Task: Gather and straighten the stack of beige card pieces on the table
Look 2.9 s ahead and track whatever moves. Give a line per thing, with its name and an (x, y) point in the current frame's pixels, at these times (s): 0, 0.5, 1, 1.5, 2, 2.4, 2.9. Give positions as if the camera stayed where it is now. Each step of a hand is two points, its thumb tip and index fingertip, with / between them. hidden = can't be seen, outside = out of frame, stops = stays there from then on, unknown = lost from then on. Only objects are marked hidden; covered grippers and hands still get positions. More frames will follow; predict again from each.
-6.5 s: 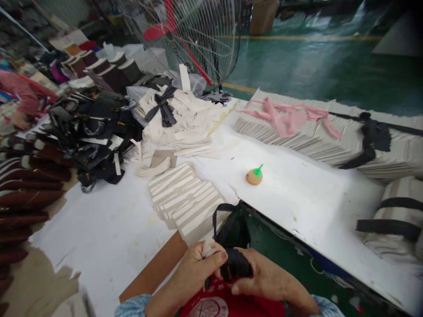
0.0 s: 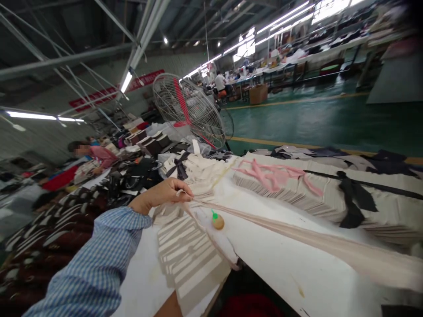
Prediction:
long beige fabric tie strip: (304, 238) (309, 247) (323, 246) (314, 243) (307, 241) (309, 242) (319, 243)
second beige fabric strip: (208, 233) (205, 234) (225, 240) (227, 239) (228, 237) (230, 231) (231, 213)
left hand: (192, 199)/(190, 200) (200, 194)/(195, 199) (242, 199)/(237, 199) (239, 196)/(234, 193) (240, 193)/(231, 186) (237, 187)/(233, 184) (234, 169)/(232, 173)

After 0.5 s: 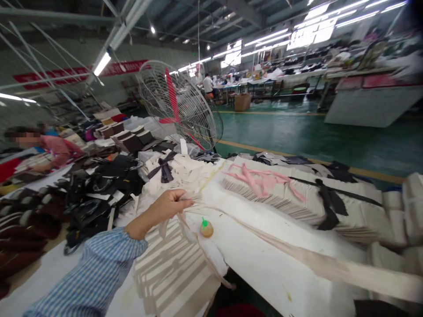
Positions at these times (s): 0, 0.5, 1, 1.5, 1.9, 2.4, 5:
long beige fabric tie strip: (297, 253) (303, 250) (294, 248) (288, 245) (290, 247) (300, 246) (280, 233)
second beige fabric strip: (202, 251) (211, 254) (211, 252) (211, 249) (214, 243) (214, 225) hidden
left hand: (196, 202)/(188, 208) (234, 206)/(229, 205) (230, 202)/(225, 199) (231, 198)/(222, 191) (229, 192)/(225, 189) (230, 174)/(227, 178) unknown

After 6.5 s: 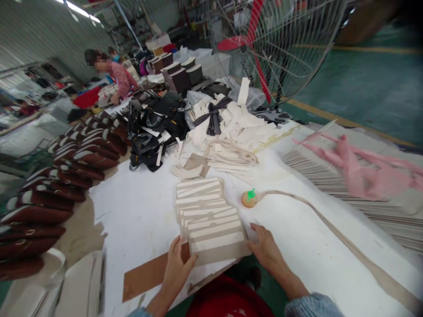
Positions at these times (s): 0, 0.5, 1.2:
long beige fabric tie strip: (337, 233) (337, 233) (346, 241)
right hand: (247, 240)/(246, 227) (320, 284)/(320, 271) outside

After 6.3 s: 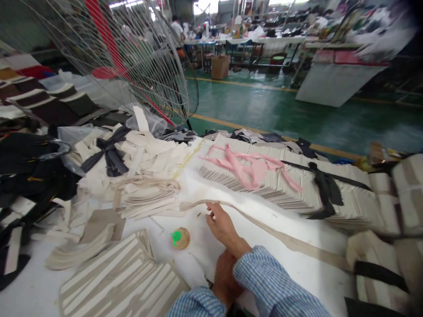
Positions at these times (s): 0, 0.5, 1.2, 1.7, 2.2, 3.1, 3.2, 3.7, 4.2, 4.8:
stack of beige card pieces: (122, 282) (122, 282) (122, 282) (122, 282) (122, 282) outside outside outside outside outside
long beige fabric tie strip: (271, 232) (271, 232) (260, 226) (255, 232) (228, 205) stops
right hand: (206, 215)/(205, 205) (294, 251)/(297, 238) (300, 267)/(308, 257) (302, 268)/(304, 257) outside/(215, 311) outside/(169, 281) outside/(167, 280) outside/(167, 270) (129, 308)/(161, 259) (125, 289)/(154, 250)

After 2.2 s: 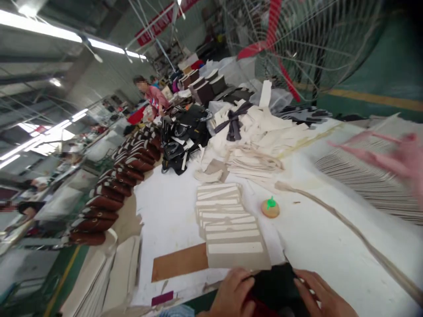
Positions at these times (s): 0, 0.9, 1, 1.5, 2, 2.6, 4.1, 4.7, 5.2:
stack of beige card pieces: (230, 226) (220, 219) (219, 218) (217, 213) (215, 205) (214, 201) (213, 199) stops
left hand: (253, 308)/(255, 284) (212, 255)/(200, 231) (211, 251)/(199, 229) (204, 240)/(197, 223) (202, 223)/(195, 206) (201, 215)/(192, 198) (202, 199)/(198, 186) stops
right hand: (296, 285)/(288, 272) (235, 238)/(253, 222) (233, 236)/(251, 221) (229, 226)/(252, 216) (226, 215)/(248, 206) (226, 205)/(245, 198) (224, 192)/(238, 187) (223, 192)/(239, 187) (220, 193)/(238, 186)

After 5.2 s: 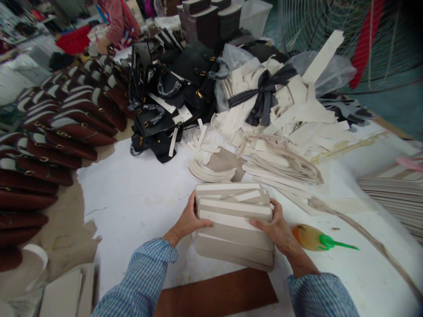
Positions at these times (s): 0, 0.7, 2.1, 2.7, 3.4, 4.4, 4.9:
stack of beige card pieces: (234, 222) (236, 227) (230, 252) (231, 262) (227, 257) (225, 267) (225, 271)
left hand: (214, 225)/(198, 189) (210, 233)/(198, 189) (203, 275)/(173, 228) (204, 283)/(173, 234) (202, 282)/(176, 233) (200, 282)/(184, 235) (201, 286)/(184, 238)
right hand: (250, 218)/(266, 200) (251, 231)/(263, 209) (251, 269)/(266, 235) (254, 280)/(263, 250) (266, 264)/(260, 261) (248, 261)/(253, 279) (233, 265)/(248, 283)

